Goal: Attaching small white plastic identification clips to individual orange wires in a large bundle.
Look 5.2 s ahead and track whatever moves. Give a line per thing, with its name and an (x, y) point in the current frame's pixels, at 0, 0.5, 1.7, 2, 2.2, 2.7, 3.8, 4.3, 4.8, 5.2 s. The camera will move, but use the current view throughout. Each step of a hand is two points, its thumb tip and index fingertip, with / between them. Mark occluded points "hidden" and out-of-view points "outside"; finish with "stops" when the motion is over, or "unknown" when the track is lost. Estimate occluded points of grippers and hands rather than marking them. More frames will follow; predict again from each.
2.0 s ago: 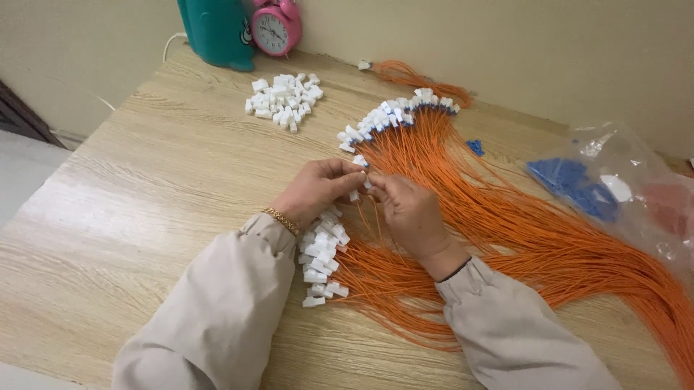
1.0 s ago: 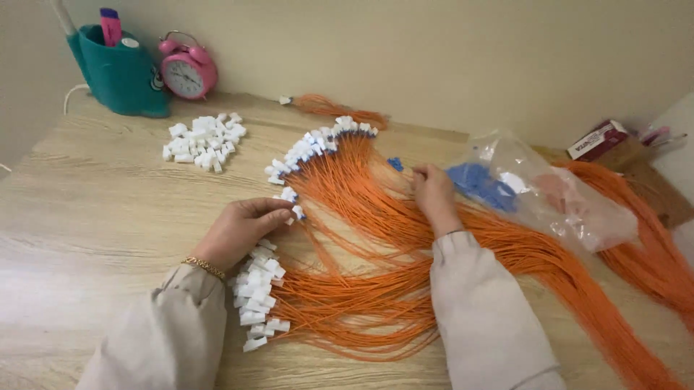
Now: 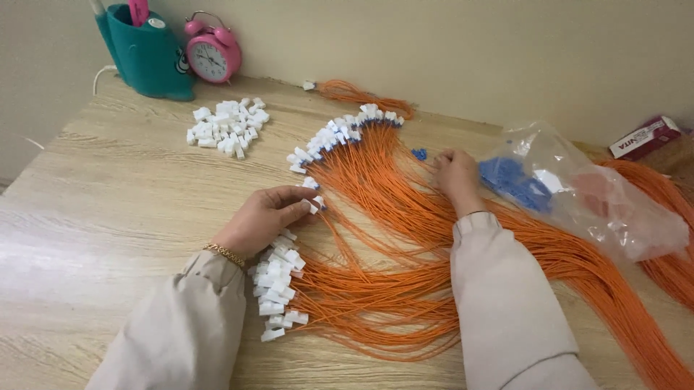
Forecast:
small blue clip: hidden (379, 166) (327, 205) (324, 204) (320, 210) (319, 213) (320, 210) (319, 211) (319, 208) (319, 205)
left hand: (308, 209)/(317, 194) (309, 201)/(316, 189) (309, 201)/(315, 188) (310, 200)/(317, 187) (309, 201)/(317, 189) (311, 203)/(316, 190) (313, 202)/(316, 188) (315, 201)/(317, 188) (315, 197)/(317, 186) (315, 195)/(317, 183)
right hand: (441, 158)/(441, 158) (383, 169)/(378, 166) (329, 207)/(327, 200) (327, 213)/(325, 198) (325, 216)/(323, 206) (321, 215)/(318, 208) (320, 209)/(320, 205) (321, 209)/(316, 202) stops

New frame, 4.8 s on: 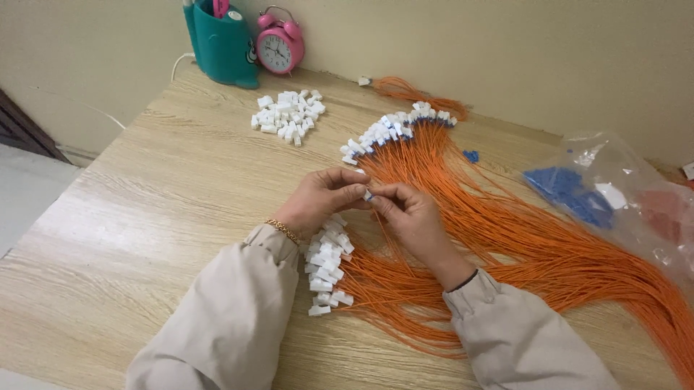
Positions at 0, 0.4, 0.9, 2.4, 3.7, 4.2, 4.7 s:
orange wire with white connector: (368, 195) (368, 192) (369, 190) (367, 201) (378, 186) stops
left hand: (365, 188)/(367, 178) (366, 186)/(367, 175) (367, 188)/(366, 176) (366, 196)/(368, 186) (355, 186)/(359, 178) (360, 202)/(363, 189) (364, 198)/(363, 184)
right hand: (369, 199)/(365, 192) (373, 198)/(370, 190) (365, 201)/(372, 181) (368, 204)/(366, 193) (371, 227)/(384, 228) (420, 179)/(417, 180) (483, 166)/(482, 159)

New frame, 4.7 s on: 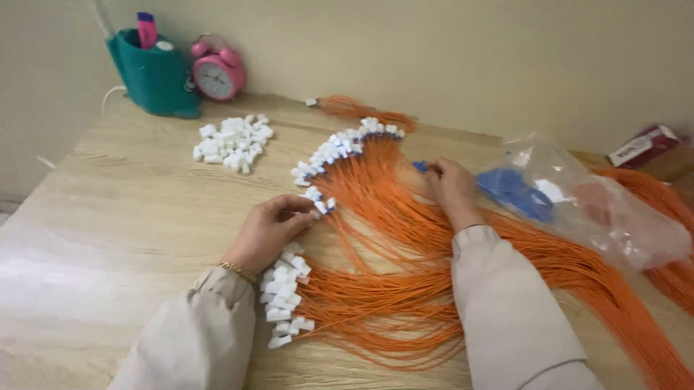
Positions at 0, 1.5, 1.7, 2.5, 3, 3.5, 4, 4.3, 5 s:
small blue clip: hidden (340, 199) (324, 218) (318, 221) (313, 222) (315, 225) (315, 223) (312, 225) hidden
right hand: (430, 173)/(428, 166) (341, 209)/(337, 194) (328, 220)/(327, 210) (319, 223)/(311, 217) stops

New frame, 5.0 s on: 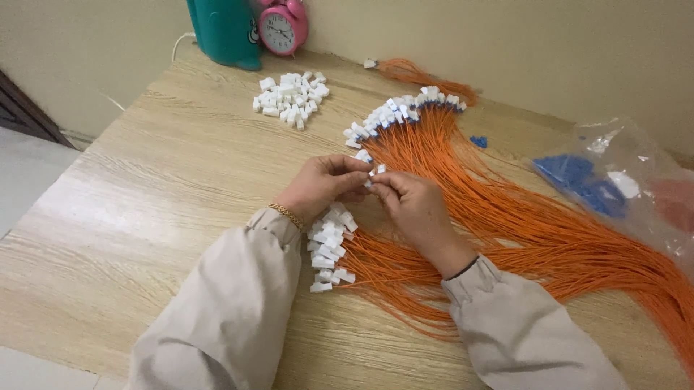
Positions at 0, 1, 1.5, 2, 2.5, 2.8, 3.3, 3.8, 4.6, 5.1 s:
orange wire with white connector: hidden (363, 181) (364, 187) (365, 192) stops
left hand: (369, 179)/(371, 169) (357, 165)/(367, 167) (372, 183)/(368, 181) (359, 196)/(374, 180) stops
right hand: (374, 184)/(369, 180) (382, 215)/(388, 222) (387, 212)/(393, 214) (499, 151)/(499, 143) (491, 149)/(484, 138) (495, 152)/(491, 143) (498, 156)/(494, 147) (487, 155)/(483, 149) (507, 141)/(499, 150) (514, 144)/(506, 150)

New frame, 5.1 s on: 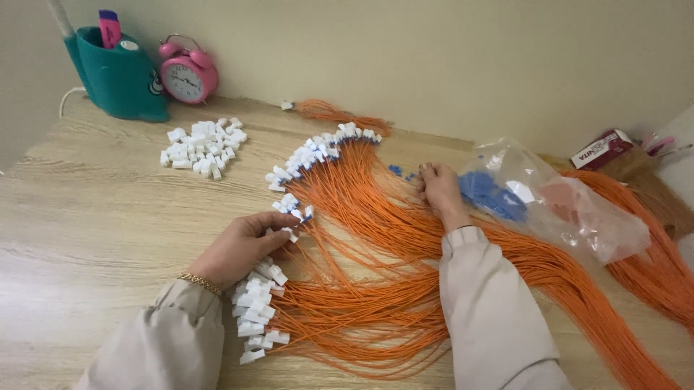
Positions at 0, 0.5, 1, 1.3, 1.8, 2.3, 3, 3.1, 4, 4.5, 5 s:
small blue clip: hidden (390, 166) (319, 227) (315, 229) (310, 233) (300, 235) (296, 240) stops
right hand: (424, 165)/(420, 171) (396, 163)/(394, 168) (324, 225)/(317, 223) (320, 224)/(309, 222) (312, 232)/(306, 221) (315, 233)/(302, 234) (303, 237)/(295, 237) (304, 237)/(294, 236) (301, 240)/(296, 225) stops

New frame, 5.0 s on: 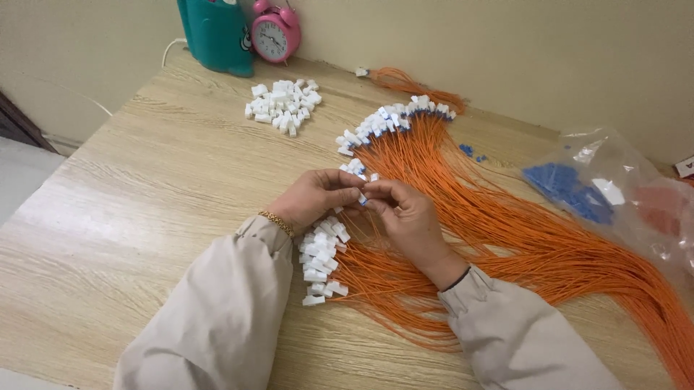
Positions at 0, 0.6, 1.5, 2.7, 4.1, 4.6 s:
orange wire with white connector: (361, 198) (361, 195) (362, 194) (363, 196) (366, 183) (366, 183)
right hand: (365, 201)/(363, 186) (366, 198)/(365, 182) (367, 199)/(370, 184) (363, 199)/(367, 181) (453, 154)/(448, 154) (490, 161)/(485, 150)

